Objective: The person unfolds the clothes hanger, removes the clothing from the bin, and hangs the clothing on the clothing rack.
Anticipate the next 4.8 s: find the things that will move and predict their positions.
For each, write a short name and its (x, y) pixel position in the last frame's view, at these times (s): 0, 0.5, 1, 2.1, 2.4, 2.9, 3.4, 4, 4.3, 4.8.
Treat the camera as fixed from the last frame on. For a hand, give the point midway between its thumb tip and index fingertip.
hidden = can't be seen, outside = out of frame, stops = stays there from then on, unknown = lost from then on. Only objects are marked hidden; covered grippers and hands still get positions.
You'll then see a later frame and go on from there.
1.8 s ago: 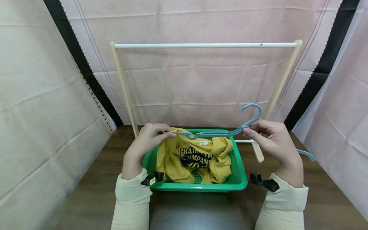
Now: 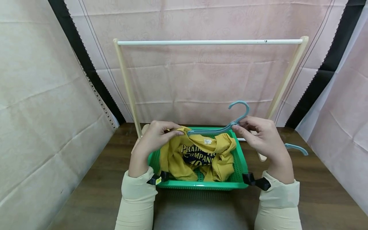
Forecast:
light blue plastic clothes hanger: (234, 124) (225, 127) (225, 127) (214, 128) (220, 125) (215, 127) (204, 124) (201, 122) (197, 123) (196, 123)
left hand: (181, 132) (184, 134) (187, 135) (193, 130) (194, 135) (194, 139) (188, 136) (185, 134) (188, 135) (189, 134)
right hand: (233, 130) (224, 132) (225, 132) (215, 132) (219, 130) (213, 132) (222, 135) (232, 134) (229, 134) (227, 135)

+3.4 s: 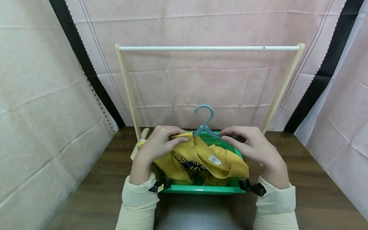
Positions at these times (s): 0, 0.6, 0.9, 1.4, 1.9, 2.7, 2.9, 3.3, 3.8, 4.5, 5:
light blue plastic clothes hanger: (204, 128) (200, 125) (197, 126) (196, 126) (193, 127) (190, 123) (189, 123) (187, 122) (188, 122) (167, 116) (163, 116)
yellow printed T-shirt: (194, 160) (193, 160) (192, 160) (192, 160) (192, 159) (191, 158) (191, 158) (190, 158) (187, 159) (185, 156) (190, 154)
left hand: (188, 139) (185, 138) (188, 138) (189, 138) (189, 136) (188, 131) (187, 130) (185, 129) (186, 129) (167, 123) (161, 124)
right hand: (221, 138) (231, 138) (228, 138) (227, 138) (223, 138) (218, 138) (217, 137) (201, 146) (193, 161) (221, 152) (241, 143)

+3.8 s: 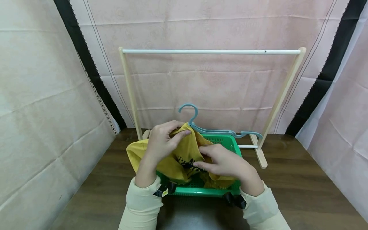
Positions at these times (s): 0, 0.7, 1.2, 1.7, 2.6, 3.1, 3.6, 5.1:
light blue plastic clothes hanger: (190, 124) (169, 117) (165, 118) (167, 122) (188, 129) (184, 126) (191, 129) (204, 132)
yellow printed T-shirt: (189, 160) (187, 158) (192, 156) (194, 156) (196, 161) (196, 162) (198, 163) (199, 163)
left hand: (188, 131) (169, 125) (164, 125) (166, 129) (185, 135) (182, 133) (189, 136) (200, 139)
right hand: (194, 163) (223, 154) (243, 146) (245, 142) (223, 141) (232, 144) (228, 141) (216, 145)

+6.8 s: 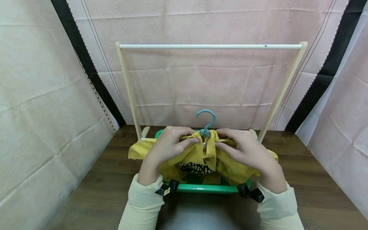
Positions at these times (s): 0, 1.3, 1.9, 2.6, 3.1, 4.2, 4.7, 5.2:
light blue plastic clothes hanger: (205, 132) (206, 120) (228, 91) (239, 64) (236, 64) (234, 67) stops
yellow printed T-shirt: (200, 160) (202, 155) (213, 135) (223, 115) (222, 116) (223, 118) stops
left hand: (198, 141) (186, 130) (185, 130) (186, 135) (187, 136) (190, 137) (191, 131) (198, 126)
right hand: (214, 140) (242, 138) (260, 114) (271, 87) (267, 84) (240, 101) (224, 127) (226, 133)

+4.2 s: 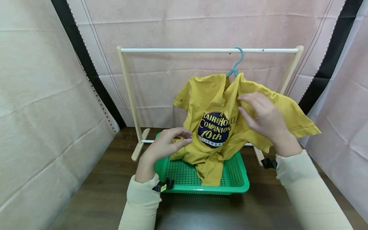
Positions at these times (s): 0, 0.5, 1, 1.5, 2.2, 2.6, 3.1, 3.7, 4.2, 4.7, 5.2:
yellow printed T-shirt: (223, 120) (223, 120) (221, 121) (221, 121) (220, 121) (222, 117) (223, 116) (223, 116) (224, 116) (225, 110) (224, 114)
left hand: (190, 139) (191, 132) (197, 128) (191, 134) (185, 132) (183, 128) (187, 122) (190, 137) (186, 135) (187, 122) (191, 131)
right hand: (238, 103) (224, 128) (225, 134) (225, 142) (229, 141) (234, 132) (232, 124) (221, 136) (223, 135) (228, 121) (226, 128)

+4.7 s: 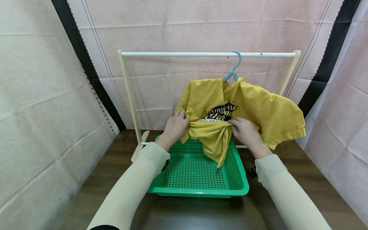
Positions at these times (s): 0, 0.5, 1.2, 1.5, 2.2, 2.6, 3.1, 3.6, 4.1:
left hand: (186, 124) (190, 133) (192, 141) (192, 139) (191, 128) (194, 137) (202, 135) (203, 130) (203, 137)
right hand: (227, 124) (225, 130) (220, 138) (220, 137) (225, 125) (218, 138) (218, 136) (222, 125) (218, 139)

